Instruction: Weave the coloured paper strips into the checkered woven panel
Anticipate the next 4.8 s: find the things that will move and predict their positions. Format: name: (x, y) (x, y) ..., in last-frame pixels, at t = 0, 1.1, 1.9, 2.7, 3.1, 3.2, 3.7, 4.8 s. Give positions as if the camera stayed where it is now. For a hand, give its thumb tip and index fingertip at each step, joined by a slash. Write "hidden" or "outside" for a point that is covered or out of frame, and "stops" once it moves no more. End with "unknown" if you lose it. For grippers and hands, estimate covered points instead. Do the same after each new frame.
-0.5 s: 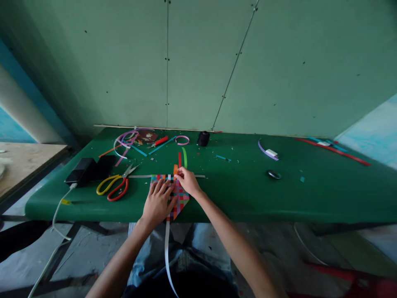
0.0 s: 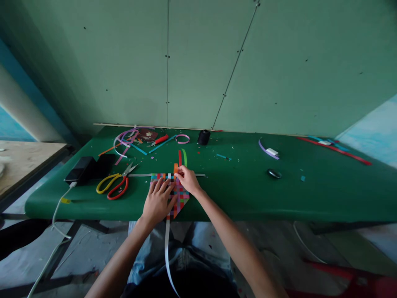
orange paper strip: (176, 171) (175, 172) (176, 173) (175, 172) (175, 173) (175, 173) (175, 174) (176, 192)
left hand: (176, 195)/(176, 183) (176, 195)/(176, 183) (176, 195)/(172, 179) (175, 194)/(172, 179) (175, 195)/(172, 179) (175, 195)/(172, 179) (176, 195)/(172, 180) (170, 182)/(175, 175)
right hand: (175, 173)/(175, 171) (174, 177)/(175, 178) (175, 176)/(175, 177) (174, 176)/(176, 179) (176, 182)/(175, 180) (176, 183)/(175, 183) (176, 185)/(176, 187) (179, 194)/(177, 199)

